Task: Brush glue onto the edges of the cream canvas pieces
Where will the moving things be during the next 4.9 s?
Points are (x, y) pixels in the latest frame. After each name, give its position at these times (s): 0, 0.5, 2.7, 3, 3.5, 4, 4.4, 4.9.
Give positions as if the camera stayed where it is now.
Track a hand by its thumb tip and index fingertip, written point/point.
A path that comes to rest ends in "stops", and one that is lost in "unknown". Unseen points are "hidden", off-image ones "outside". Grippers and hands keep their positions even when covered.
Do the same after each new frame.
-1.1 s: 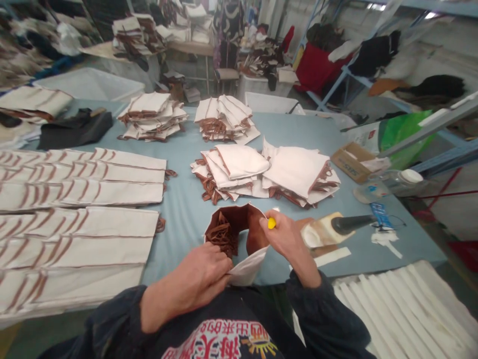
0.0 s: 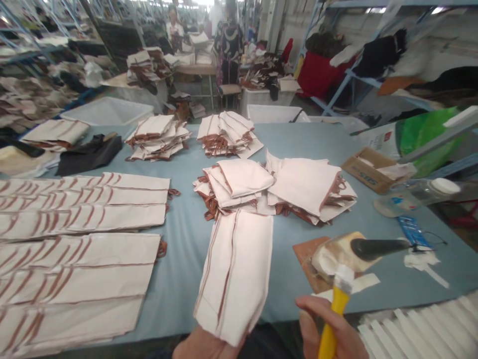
yellow-handled glue brush: (338, 304) (323, 297) (351, 275) (348, 288) (352, 288) (367, 284) (365, 294) (380, 294)
cream canvas piece with brown lining: (237, 266) (236, 264) hidden hidden (234, 251) (235, 253) (235, 255) (250, 259)
right hand: (299, 311)/(299, 306) (300, 298)/(298, 297) (346, 273)/(337, 267) (344, 287)/(335, 277) (350, 292)/(339, 282) (362, 281)/(353, 276) (367, 289)/(360, 288) (380, 287)/(373, 287)

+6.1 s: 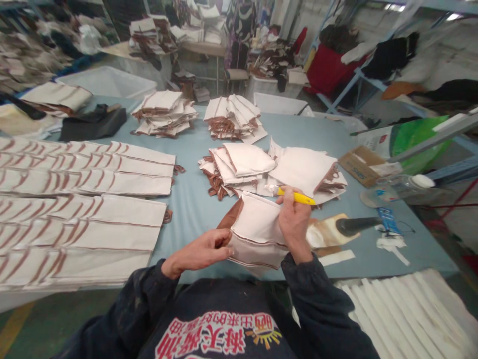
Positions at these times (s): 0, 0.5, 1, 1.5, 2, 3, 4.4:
yellow-handled glue brush: (288, 194) (301, 224) (323, 274) (360, 278) (327, 262) (311, 263) (303, 210)
cream canvas piece with brown lining: (255, 231) (264, 252) (272, 274) (253, 244) (256, 237) (245, 227) (261, 230)
left hand: (241, 252)/(228, 253) (232, 257)/(248, 250) (272, 295)/(281, 289) (251, 271)/(255, 293) (245, 261)/(255, 273) (240, 250)/(249, 262) (263, 221)/(264, 223)

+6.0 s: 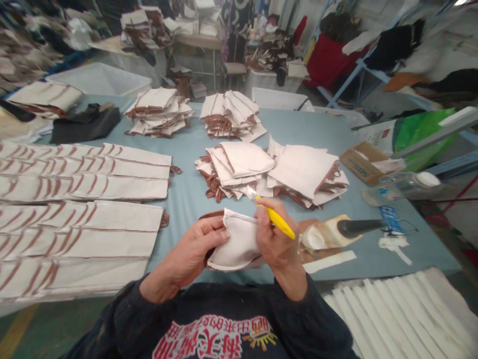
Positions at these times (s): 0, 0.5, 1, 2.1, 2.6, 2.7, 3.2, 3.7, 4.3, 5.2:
yellow-handled glue brush: (269, 211) (290, 200) (295, 245) (281, 280) (285, 265) (287, 250) (282, 224) (310, 225) (315, 250) (297, 220)
cream canvas piece with brown lining: (238, 241) (248, 240) (238, 266) (232, 239) (230, 233) (230, 233) (250, 251) (250, 243) (249, 267) (249, 260)
left hand: (241, 236)/(246, 233) (230, 265)/(229, 276) (226, 278)/(225, 294) (224, 258)/(224, 276) (223, 260)/(227, 274) (224, 258)/(229, 272) (243, 249)/(237, 256) (230, 241)/(220, 250) (233, 249)/(229, 256) (236, 248)/(229, 254)
right hand: (267, 210)/(258, 206) (287, 191)/(277, 193) (293, 230)/(280, 241) (275, 269)/(265, 275) (277, 252)/(265, 263) (287, 239)/(276, 253) (274, 217)/(268, 215) (314, 216)/(300, 222) (296, 237)/(284, 241) (282, 220)/(274, 216)

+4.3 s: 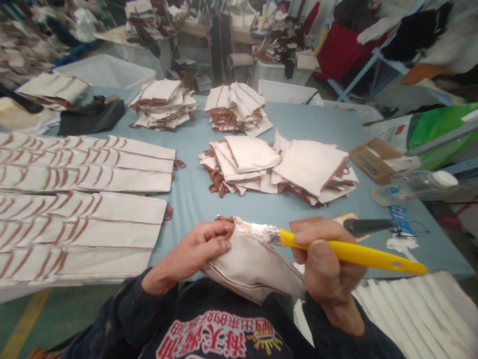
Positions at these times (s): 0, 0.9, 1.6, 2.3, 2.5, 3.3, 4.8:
yellow-handled glue brush: (321, 247) (301, 216) (295, 206) (289, 253) (309, 236) (284, 223) (334, 258)
cream canvas piece with brown lining: (250, 262) (251, 255) (255, 239) (237, 228) (236, 217) (236, 221) (266, 267)
left hand: (235, 244)/(230, 250) (237, 243)/(230, 249) (241, 261)/(242, 265) (231, 244)/(229, 259) (230, 239)/(229, 255) (236, 238)/(237, 252) (258, 243)/(249, 254)
right hand: (300, 234)/(287, 237) (286, 215)/(277, 211) (292, 199)/(283, 200) (285, 236)/(269, 246) (296, 229)/(280, 239) (282, 208)/(275, 227) (310, 252)/(295, 254)

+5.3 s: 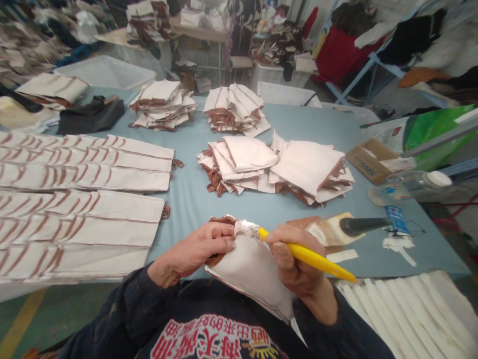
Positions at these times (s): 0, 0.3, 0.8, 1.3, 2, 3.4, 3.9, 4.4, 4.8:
yellow-handled glue brush: (288, 247) (285, 232) (287, 220) (305, 230) (326, 271) (323, 239) (311, 257) (332, 273) (301, 227)
cream canvas piece with brown lining: (249, 267) (245, 268) (247, 257) (250, 265) (249, 244) (263, 257) (257, 257) (268, 245) (258, 242)
left hand: (244, 245)/(237, 253) (236, 247)/(233, 254) (225, 232)/(232, 241) (234, 264)/(233, 274) (234, 260)/(241, 277) (256, 256)/(259, 253) (246, 245)/(249, 246) (257, 238)/(257, 241) (255, 245)/(255, 249)
right hand: (278, 243)/(266, 251) (275, 231)/(266, 225) (281, 216)/(273, 216) (299, 223)/(287, 227) (311, 265)/(296, 271) (317, 234)/(298, 239) (296, 248)/(283, 250) (305, 258)/(298, 265) (285, 221)/(275, 224)

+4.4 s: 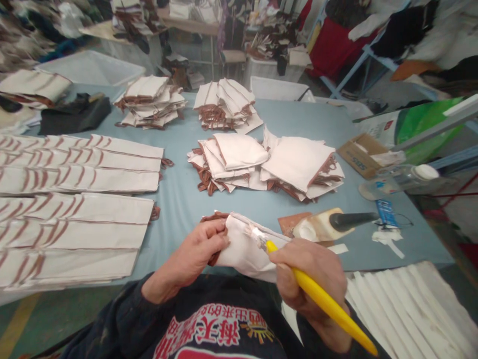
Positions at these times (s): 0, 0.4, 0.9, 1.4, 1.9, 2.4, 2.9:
yellow-handled glue brush: (302, 276) (277, 229) (305, 235) (269, 243) (261, 245) (282, 233) (300, 235)
cream canvas piece with brown lining: (248, 246) (240, 244) (227, 235) (222, 222) (220, 222) (213, 222) (203, 208)
left hand: (237, 240)/(238, 243) (236, 247)/(236, 251) (218, 253)/(229, 265) (218, 247)/(232, 248) (214, 248)/(234, 243) (209, 242)/(225, 241) (171, 189)/(186, 198)
right hand: (278, 261)/(271, 269) (262, 222)/(253, 226) (304, 223)/(289, 233) (261, 231)/(253, 240) (255, 232)/(246, 245) (281, 221)/(274, 235) (297, 222)/(294, 232)

